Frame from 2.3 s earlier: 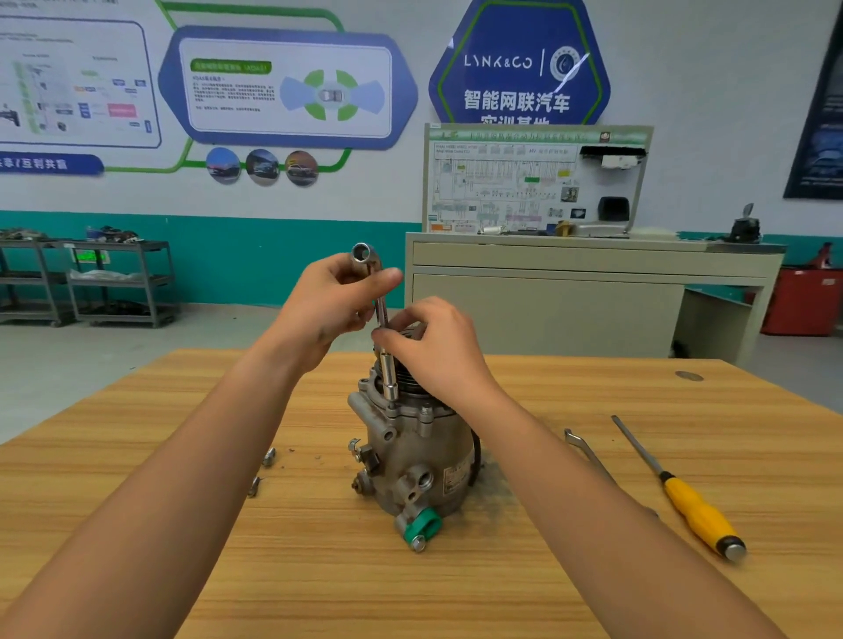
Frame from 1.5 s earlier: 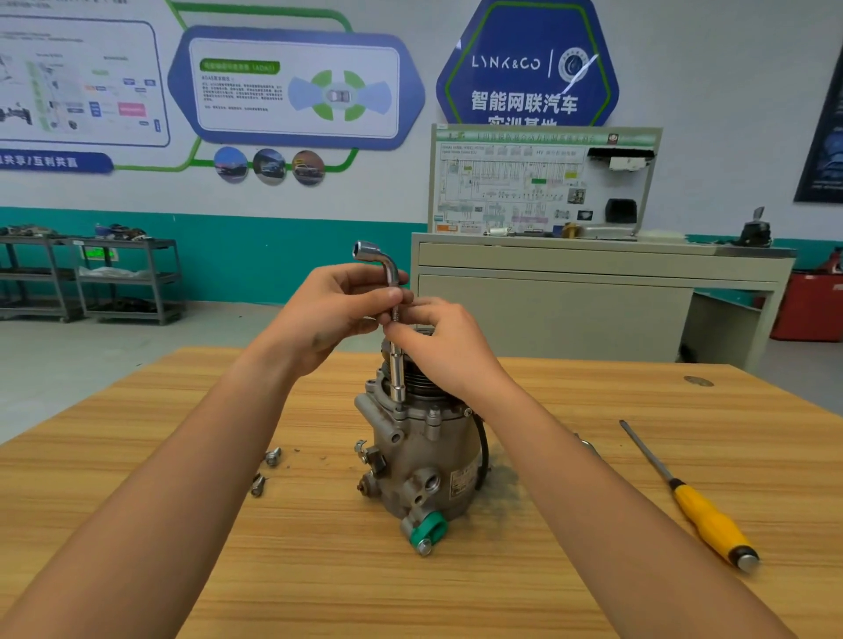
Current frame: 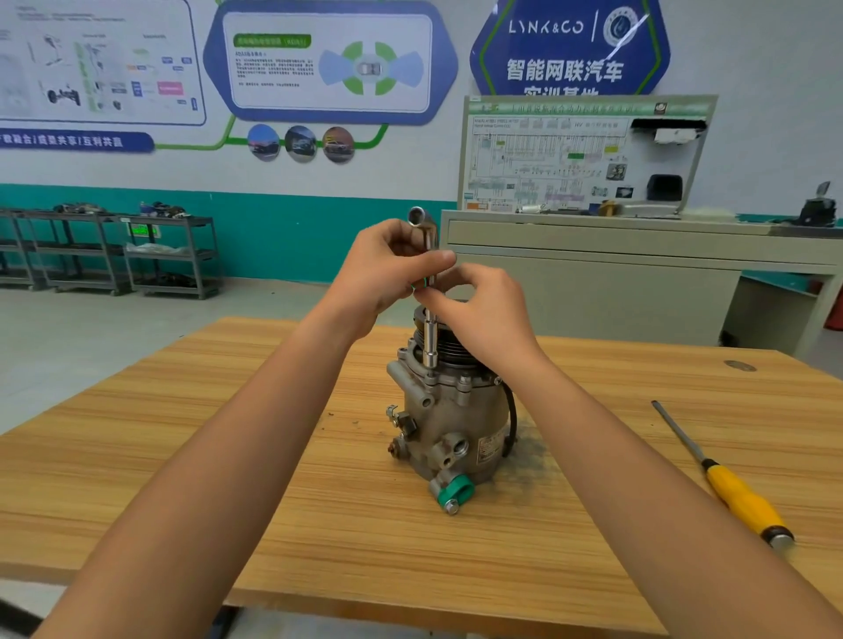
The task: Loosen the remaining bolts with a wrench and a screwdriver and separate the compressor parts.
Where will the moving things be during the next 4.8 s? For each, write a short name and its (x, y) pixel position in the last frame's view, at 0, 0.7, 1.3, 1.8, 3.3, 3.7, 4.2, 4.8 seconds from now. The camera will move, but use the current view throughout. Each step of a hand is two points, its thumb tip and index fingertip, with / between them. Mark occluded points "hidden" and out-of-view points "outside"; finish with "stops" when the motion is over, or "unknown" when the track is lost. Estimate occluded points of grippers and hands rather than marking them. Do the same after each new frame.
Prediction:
L-shaped chrome socket wrench: (429, 283) (489, 256) (481, 302) (475, 299) stops
short steel bolt: hidden (430, 362) (297, 407) (273, 445) hidden hidden hidden hidden
left hand: (452, 256)/(434, 247) (446, 357)/(434, 354) (300, 406)/(297, 396) (283, 444)/(273, 438) (502, 228)/(486, 241) (484, 255)/(500, 257) (470, 273)/(484, 260) (470, 279)/(484, 271)
right hand: (417, 274)/(425, 278) (479, 248)/(485, 239) (470, 290)/(477, 274) (462, 291)/(470, 269) (445, 285)/(455, 285) (452, 284)/(445, 276) (458, 293)/(461, 294) (449, 306)/(450, 324)

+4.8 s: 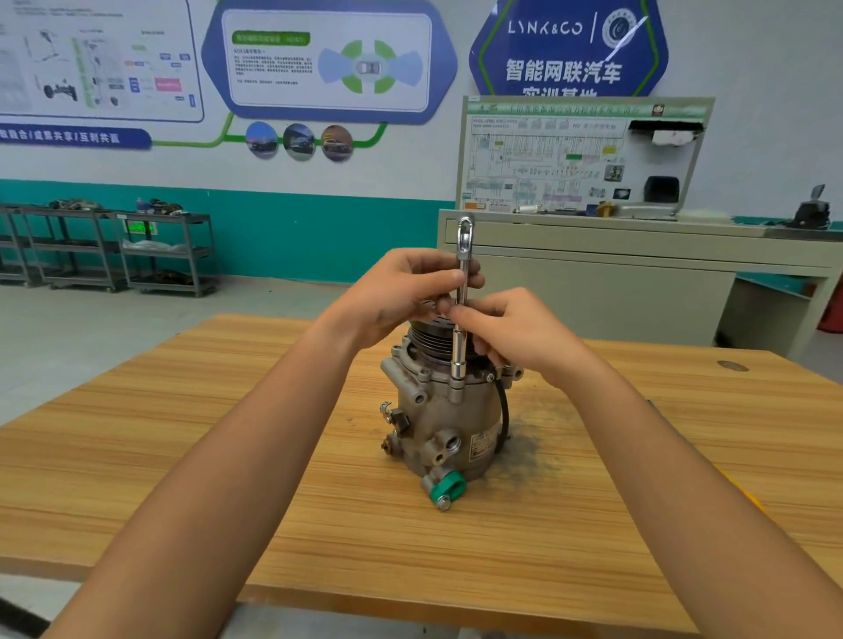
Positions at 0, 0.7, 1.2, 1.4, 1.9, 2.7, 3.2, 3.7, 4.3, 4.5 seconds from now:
left hand: (463, 277)/(477, 269) (479, 283)/(480, 277) (477, 287)/(485, 274) (472, 287)/(470, 273) (479, 289)/(473, 274) (467, 284)/(485, 270) (469, 275)/(482, 262) (485, 276)/(490, 262) (491, 270)/(474, 273) (474, 263)/(484, 260)
right hand: (442, 303)/(443, 322) (450, 306)/(441, 312) (455, 308)/(444, 309) (443, 310)/(439, 311) (444, 317)/(447, 310) (452, 312)/(447, 309) (454, 309)/(450, 311) (448, 305)/(452, 312) (445, 299)/(451, 297) (448, 299)/(437, 301)

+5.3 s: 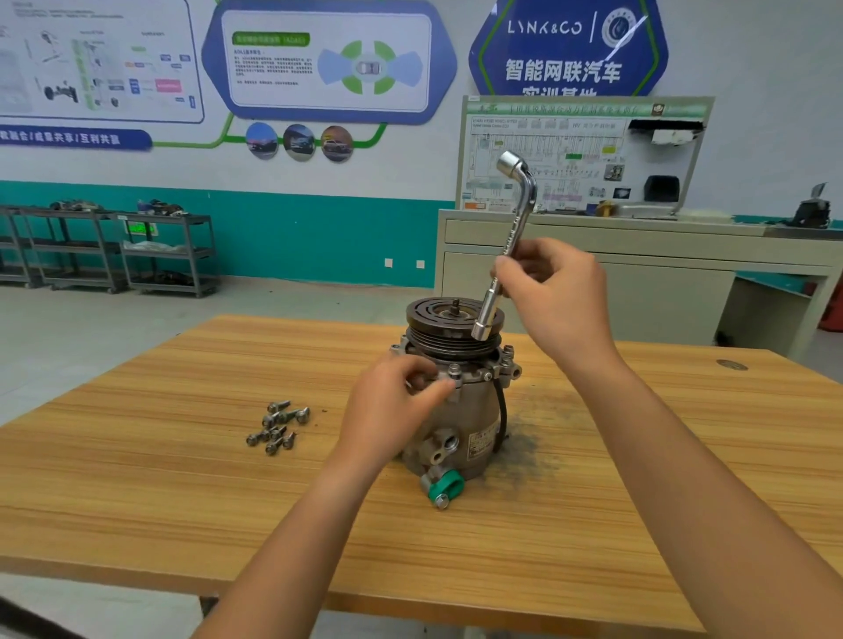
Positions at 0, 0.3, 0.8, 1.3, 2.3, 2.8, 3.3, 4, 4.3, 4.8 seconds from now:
L-shaped chrome socket wrench: (512, 241) (521, 270) (514, 286) (526, 286) (528, 291) (487, 287) (495, 288) (462, 291) (471, 294) (469, 297)
metal compressor with black pulley: (452, 403) (452, 403) (452, 403) (452, 403) (454, 395) (438, 393) stops
short steel bolt: (453, 373) (457, 368) (265, 418) (255, 437) hidden hidden hidden hidden hidden hidden
left hand: (453, 377)/(442, 371) (465, 355)/(453, 356) (266, 419)/(269, 409) (262, 440)/(251, 419) (469, 389)/(413, 343) (442, 381)/(408, 333) (434, 360)/(407, 340) (435, 233)/(434, 194) (487, 233)/(501, 223) (475, 260)/(494, 252)
right hand: (497, 252)/(495, 255) (508, 279)/(505, 281) (500, 294)/(499, 294) (513, 295)/(511, 294) (520, 291)/(518, 289) (476, 292)/(476, 300) (476, 289)/(479, 297) (442, 298)/(464, 315) (450, 295)/(458, 316) (453, 278)/(447, 288)

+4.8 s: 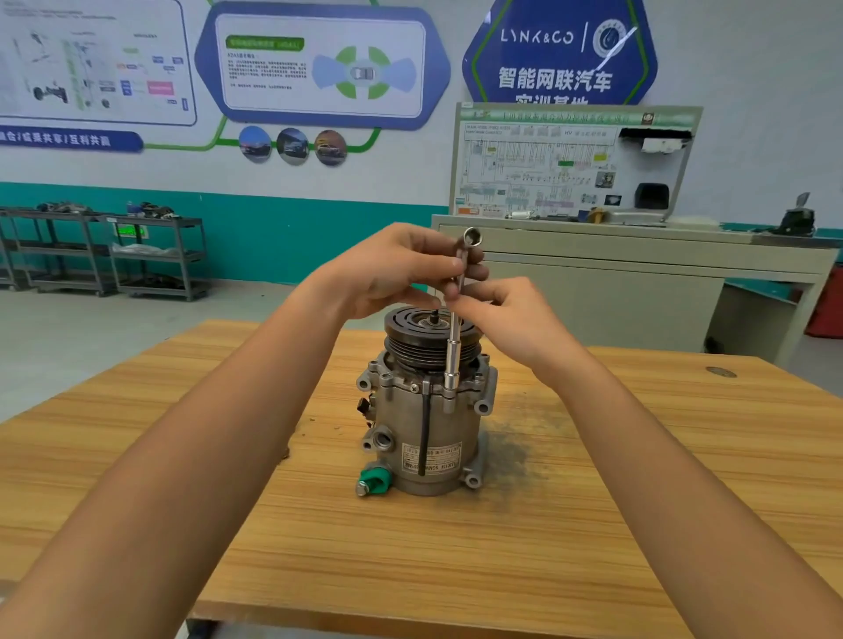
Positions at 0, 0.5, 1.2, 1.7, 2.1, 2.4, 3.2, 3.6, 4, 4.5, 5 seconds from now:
left hand: (463, 268)/(482, 261) (460, 278)/(470, 268) (475, 282)/(469, 262) (467, 288)/(483, 272) (462, 285)/(477, 273) (467, 282)/(466, 266) (473, 279)/(463, 262) (465, 282)/(465, 268) (454, 273)/(458, 260) (465, 276)/(462, 261) (480, 276)/(465, 272)
right hand: (441, 286)/(435, 297) (441, 298)/(436, 303) (443, 307)/(447, 303) (437, 308)/(435, 308) (443, 315)/(441, 319) (440, 310)/(449, 311) (435, 319)/(446, 307) (439, 312)/(434, 304) (439, 306)/(434, 297) (434, 306)/(432, 295) (439, 305)/(441, 295)

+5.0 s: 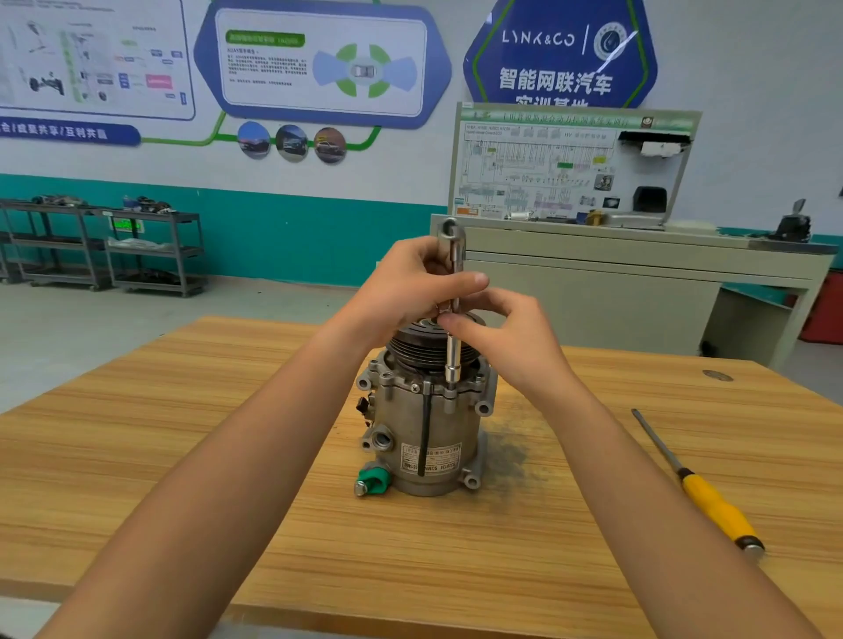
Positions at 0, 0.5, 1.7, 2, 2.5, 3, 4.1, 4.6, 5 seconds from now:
L-shaped chrome socket wrench: (456, 300) (466, 296) (457, 294) (459, 295) (464, 294) (522, 277) (515, 298) (521, 300) (498, 296)
short steel bolt: hidden hidden hidden hidden hidden (456, 379) (199, 472) (235, 457) hidden
left hand: (483, 276)/(468, 272) (480, 279)/(472, 267) (462, 269)/(477, 267) (483, 272)/(472, 268) (479, 255)/(466, 256) (455, 379)/(466, 361) (198, 465)/(203, 452) (233, 451)/(233, 447) (294, 374)/(303, 369)
right hand: (442, 305)/(444, 294) (438, 310)/(442, 293) (446, 306)/(433, 293) (442, 298)/(437, 291) (446, 293)/(443, 297) (504, 264)/(502, 281) (495, 293)/(494, 299) (501, 296)/(501, 308) (479, 293)/(479, 298)

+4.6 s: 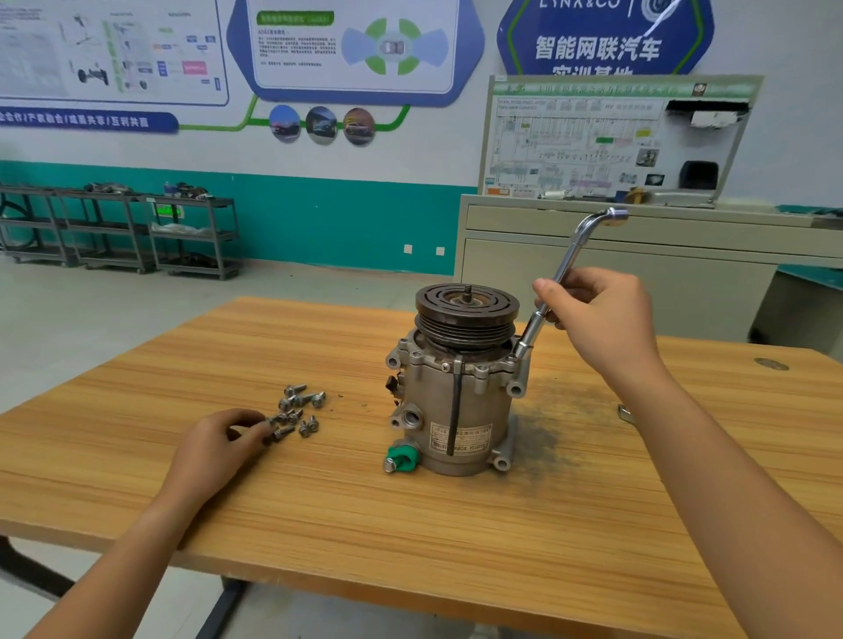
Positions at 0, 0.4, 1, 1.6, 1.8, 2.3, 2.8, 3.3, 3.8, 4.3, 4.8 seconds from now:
L-shaped chrome socket wrench: (558, 277) (533, 273) (529, 275) (522, 278) (518, 274) (528, 277) (520, 278) (524, 275) stops
left hand: (268, 424)/(268, 421) (325, 351)/(333, 347) (542, 199)/(562, 190) (534, 236)/(564, 221) (549, 229)/(556, 223) (542, 251)/(539, 254) (548, 254)/(524, 259) (549, 251)/(529, 258) (548, 248)/(550, 251) (544, 250)/(564, 245) (535, 240)/(555, 244)
right hand: (537, 273)/(537, 285) (514, 269)/(514, 276) (508, 284)/(500, 291) (506, 271)/(511, 289) (508, 269)/(510, 286) (504, 273)/(520, 283) (505, 277)/(512, 272) (508, 279)/(518, 284) (507, 283)/(513, 289) (508, 287)/(514, 293) (518, 283)/(514, 285)

